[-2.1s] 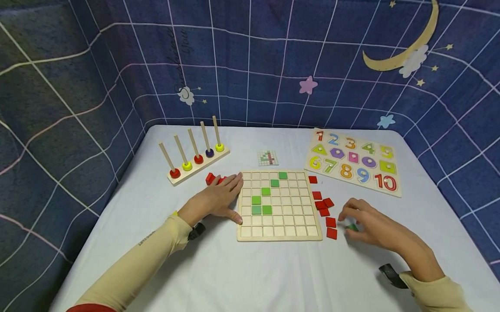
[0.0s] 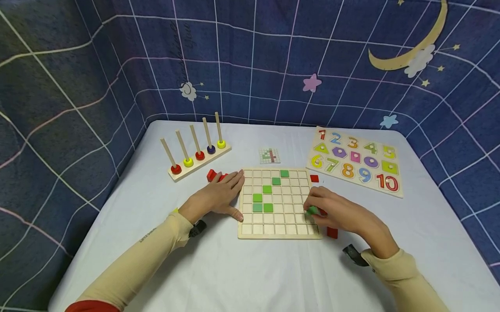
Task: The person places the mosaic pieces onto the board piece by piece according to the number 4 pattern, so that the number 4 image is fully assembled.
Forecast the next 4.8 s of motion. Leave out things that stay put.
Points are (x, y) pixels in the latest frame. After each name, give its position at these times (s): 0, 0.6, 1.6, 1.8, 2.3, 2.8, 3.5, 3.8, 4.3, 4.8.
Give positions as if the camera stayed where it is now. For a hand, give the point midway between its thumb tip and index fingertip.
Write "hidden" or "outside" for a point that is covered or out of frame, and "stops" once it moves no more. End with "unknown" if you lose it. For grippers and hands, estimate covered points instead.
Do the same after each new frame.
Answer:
green square tile: (312, 211) (283, 208) (279, 208) stops
red square tile: (315, 179) (315, 179) (315, 179) (315, 179) (315, 179) (315, 179) (316, 178) (314, 175) (299, 178) (286, 180)
right hand: (304, 216) (276, 211) (273, 211) (273, 211) (286, 196) (303, 184) (310, 182) (308, 180) (293, 182) (281, 184)

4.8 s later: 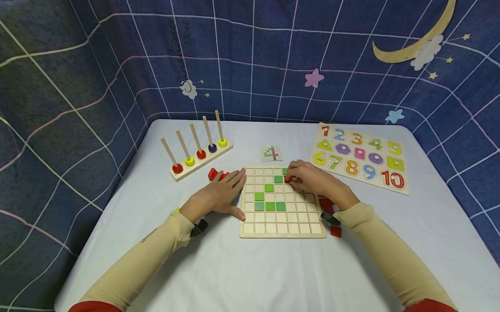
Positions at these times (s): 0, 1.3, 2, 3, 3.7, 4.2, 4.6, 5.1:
red square tile: (321, 193) (321, 193) (321, 193) (322, 191) (302, 189) (290, 187) stops
right hand: (283, 183) (285, 185) (311, 188) (317, 196) (297, 194) (286, 191) stops

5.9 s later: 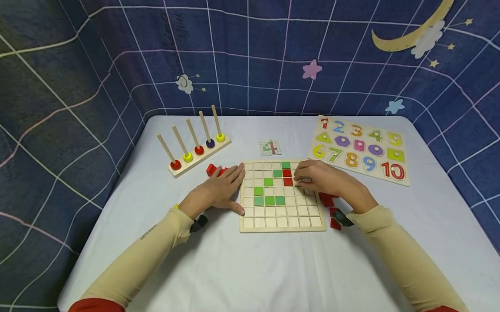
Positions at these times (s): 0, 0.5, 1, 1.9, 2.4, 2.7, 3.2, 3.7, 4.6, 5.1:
red square tile: (323, 197) (323, 197) (327, 194) (320, 189) (294, 188) (289, 190) stops
right hand: (293, 185) (315, 197) (318, 199) (312, 194) (287, 194) (282, 195) (282, 195) (282, 196) (308, 200) (320, 206)

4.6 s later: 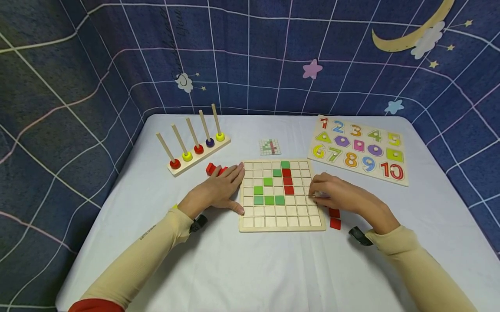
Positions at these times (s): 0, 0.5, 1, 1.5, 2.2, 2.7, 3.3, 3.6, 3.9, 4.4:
red square tile: hidden (330, 201) (326, 198) (305, 197) (290, 199) stops
right hand: (307, 199) (320, 206) (317, 204) (297, 202) (283, 204) (283, 202) (297, 198) (313, 197) (321, 198) (329, 201)

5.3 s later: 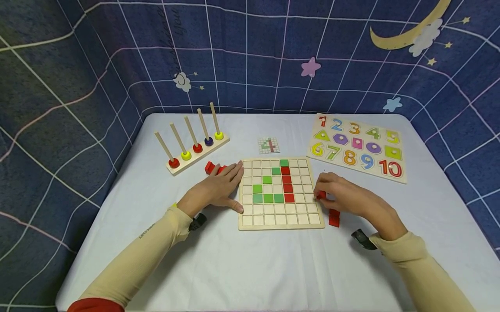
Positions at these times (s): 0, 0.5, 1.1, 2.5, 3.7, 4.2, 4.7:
red square tile: (321, 195) (298, 204) (290, 208) stops
red square tile: (334, 212) hidden hidden (333, 211) (334, 209) (317, 213) (297, 218)
right hand: (313, 202) (291, 208) (285, 212) (318, 217) (326, 216) (311, 217) (291, 221)

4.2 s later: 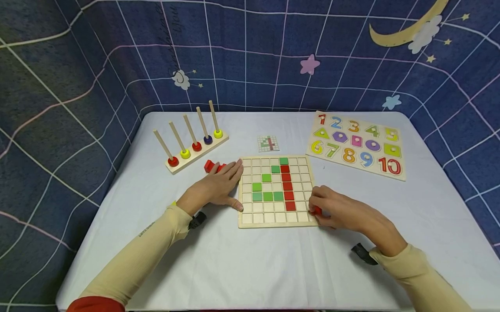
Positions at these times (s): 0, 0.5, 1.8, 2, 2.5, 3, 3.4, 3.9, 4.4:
red square tile: (316, 211) (296, 216) (292, 217) stops
right hand: (310, 215) (291, 219) (288, 221) (288, 221) (287, 221) (301, 219) (312, 220) (325, 225) (324, 224)

